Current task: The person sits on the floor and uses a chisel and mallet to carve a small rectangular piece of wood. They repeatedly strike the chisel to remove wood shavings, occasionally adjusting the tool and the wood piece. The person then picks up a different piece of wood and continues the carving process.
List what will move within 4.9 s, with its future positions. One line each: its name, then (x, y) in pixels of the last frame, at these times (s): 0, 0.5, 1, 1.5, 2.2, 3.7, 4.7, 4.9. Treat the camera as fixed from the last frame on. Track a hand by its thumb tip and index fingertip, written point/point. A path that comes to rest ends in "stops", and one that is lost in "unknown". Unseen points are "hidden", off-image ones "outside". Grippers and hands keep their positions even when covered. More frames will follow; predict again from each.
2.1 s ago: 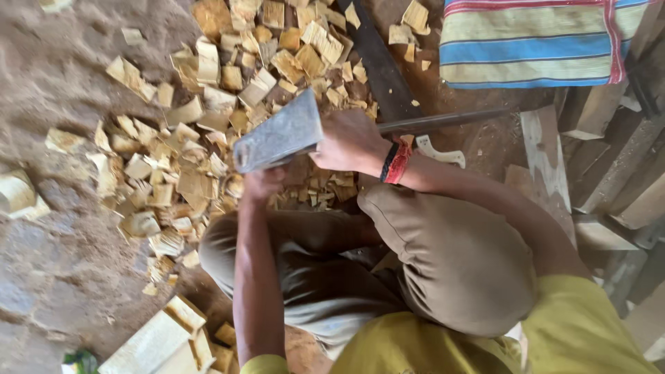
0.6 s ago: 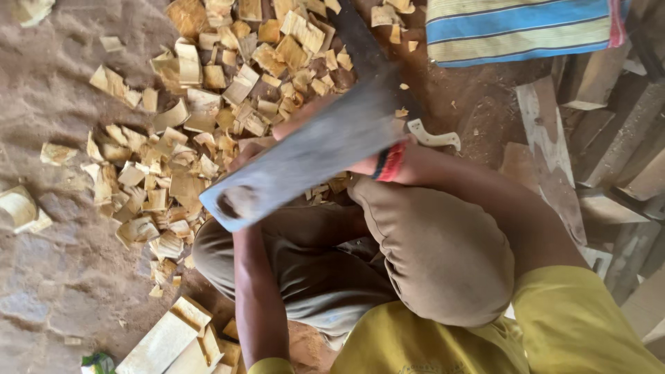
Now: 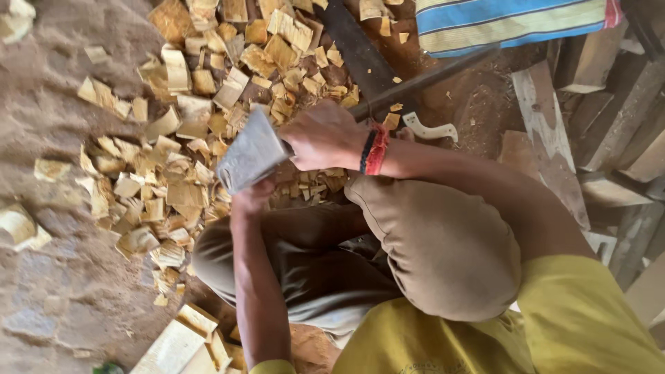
steel adze with dark handle (used as mallet): (257, 153) (255, 157) (247, 154) (247, 151) (266, 132) (297, 163) (278, 140) (313, 143)
left hand: (263, 167)/(260, 156) (267, 170)/(252, 153) (260, 172)/(247, 155) (262, 171)/(250, 155) (275, 169)/(265, 156) (263, 175)/(244, 154) (265, 172)/(256, 159) (258, 181)/(248, 165)
right hand: (297, 148)/(305, 143) (292, 154)/(293, 142) (282, 162)/(275, 139) (283, 161)/(284, 154) (289, 149)/(293, 142) (272, 156)/(263, 142) (287, 163)/(279, 145) (274, 166)/(259, 149)

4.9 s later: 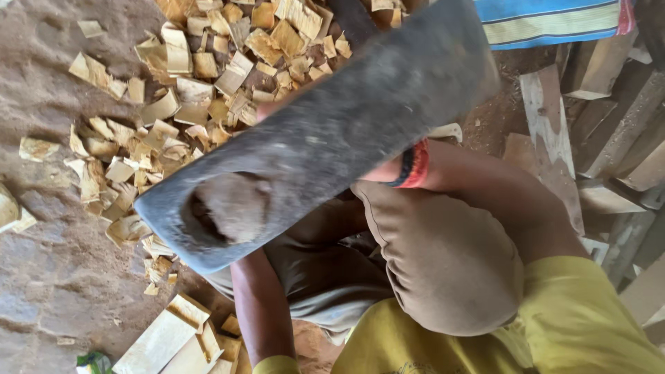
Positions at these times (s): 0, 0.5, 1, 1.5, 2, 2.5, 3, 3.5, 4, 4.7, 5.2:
steel adze with dark handle (used as mallet): (322, 135) (302, 130) (292, 91) (235, 127) (258, 137) (378, 92) (415, 66) (401, 76) (400, 82) (375, 114) (277, 125)
chisel with red and blue handle: hidden hidden hidden hidden hidden (271, 160) (243, 173) (235, 163) (288, 168) (223, 163) hidden
left hand: (260, 172)/(250, 155) (246, 154)/(241, 135) (262, 158)/(258, 141) (253, 165)/(248, 153) (265, 162)/(258, 146) (286, 176)/(267, 150) (260, 179)/(252, 175) (256, 164)/(246, 157) (294, 172)/(290, 161) (244, 154)/(243, 149) (261, 164)/(253, 146)
right hand: (280, 157)/(266, 139) (276, 147)/(265, 131) (279, 138)/(263, 97) (291, 138)/(299, 133) (294, 146)/(292, 139) (309, 108)/(314, 98) (316, 77)/(334, 74) (306, 89)/(328, 91) (304, 93)/(328, 93) (302, 103)/(321, 104) (298, 129)/(304, 127)

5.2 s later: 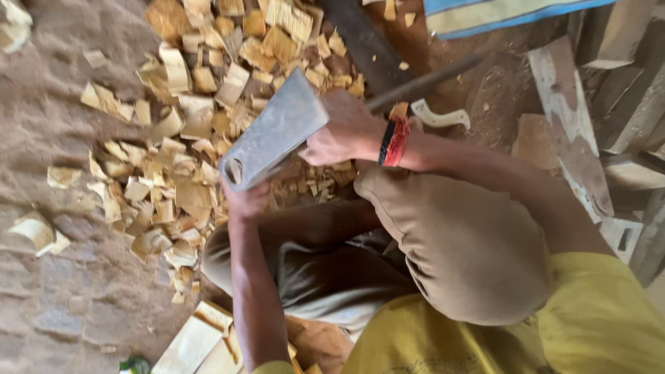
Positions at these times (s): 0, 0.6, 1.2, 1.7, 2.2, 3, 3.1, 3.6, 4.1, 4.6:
steel adze with dark handle (used as mallet): (276, 132) (284, 134) (299, 132) (297, 136) (375, 133) (274, 147) (274, 135) (264, 143) (269, 140) (274, 146)
left hand: (266, 170)/(256, 154) (263, 172)/(248, 153) (250, 175)/(242, 157) (266, 165)/(260, 152) (256, 173)/(253, 171) (265, 165)/(265, 153) (257, 170)/(256, 157) (257, 175)/(254, 158) (272, 173)/(264, 157) (267, 170)/(254, 151)
right hand: (297, 134)/(303, 132) (288, 141)/(291, 137) (287, 148)/(288, 139) (288, 143)/(283, 132) (301, 141)/(294, 129) (291, 147)/(290, 137) (291, 147)/(289, 137) (282, 152)/(281, 142) stops

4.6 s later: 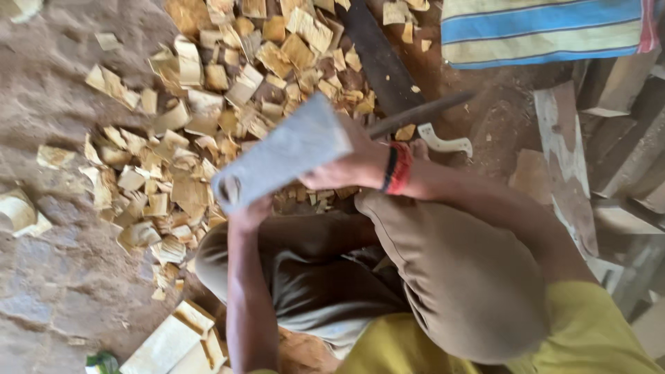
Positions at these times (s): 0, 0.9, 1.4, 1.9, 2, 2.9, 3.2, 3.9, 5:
steel adze with dark handle (used as mallet): (283, 154) (278, 126) (347, 145) (324, 157) (315, 170) (302, 129) (389, 64) (435, 58) (423, 58)
chisel with red and blue handle: hidden hidden hidden (237, 169) (243, 166) (294, 155) (308, 152) (205, 167) (226, 275)
left hand: (269, 175)/(260, 156) (270, 174)/(258, 150) (259, 189)/(247, 165) (263, 166)/(258, 161) (268, 164)/(259, 159) (292, 165)/(276, 151) (312, 155)/(309, 140) (244, 144)/(237, 132) (278, 231)/(269, 227)
right hand: (293, 161)/(292, 151) (298, 152)/(289, 128) (304, 163)/(296, 147) (309, 161)/(296, 145) (301, 159)/(287, 144) (308, 145)/(297, 135) (317, 113)/(311, 105) (357, 73)/(362, 79) (347, 78)/(350, 83)

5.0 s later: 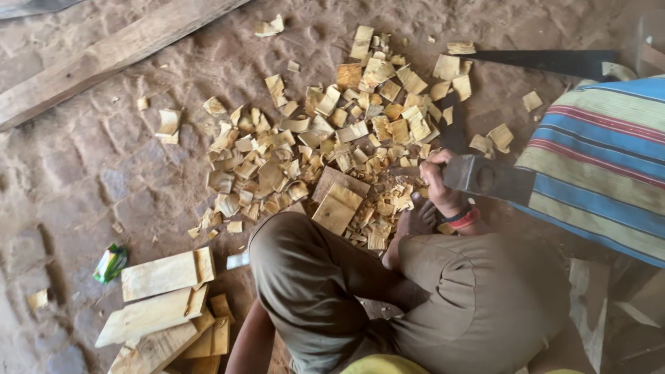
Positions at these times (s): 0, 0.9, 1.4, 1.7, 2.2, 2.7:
steel adze with dark handle (used as mallet): (488, 179) (493, 172) (511, 128) (501, 113) (472, 120) (406, 156)
chisel with red and blue handle: (245, 259) (252, 235) (226, 287) (249, 285) (258, 287) (242, 286)
rectangular notched wooden plank: (335, 211) (322, 205) (300, 199) (301, 200) (295, 195) (282, 188)
left hand: (304, 252)/(299, 245) (299, 237)/(300, 225) (272, 261)/(264, 251) (289, 253)/(275, 244) (284, 246)/(268, 227) (274, 237)/(272, 236)
right hand: (428, 164)/(428, 168) (434, 161)/(432, 162) (448, 127)/(452, 130) (439, 124)/(441, 123) (421, 117)/(427, 122) (404, 113)/(409, 118)

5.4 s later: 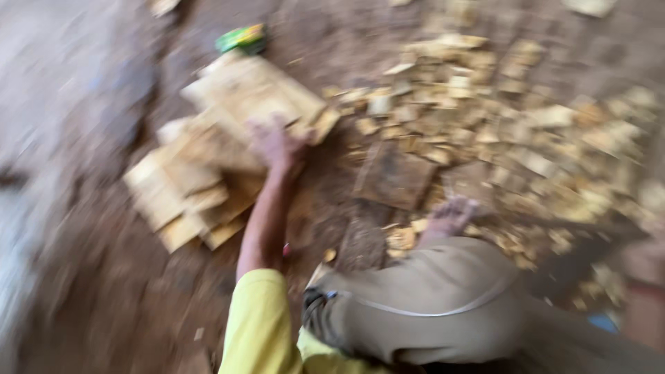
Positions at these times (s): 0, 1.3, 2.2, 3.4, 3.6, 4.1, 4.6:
steel adze with dark handle (used as mallet): hidden outside outside outside outside (652, 295) (621, 313)
rectangular notched wooden plank: (272, 102) (422, 172) (403, 171) (409, 165) (409, 165) (415, 167) (399, 171)
left hand: (312, 130)/(271, 109) (380, 214)/(397, 178) (452, 239)/(481, 232) (355, 153)/(336, 133) (355, 178)/(334, 166) (424, 188)/(436, 145) (414, 185)/(422, 161)
right hand: (664, 223)/outside (625, 235)/(623, 239) (610, 245)/(610, 249) (600, 232)/(591, 238) (599, 225)/(598, 229) (581, 232)/(575, 237) (548, 231)/(547, 239)

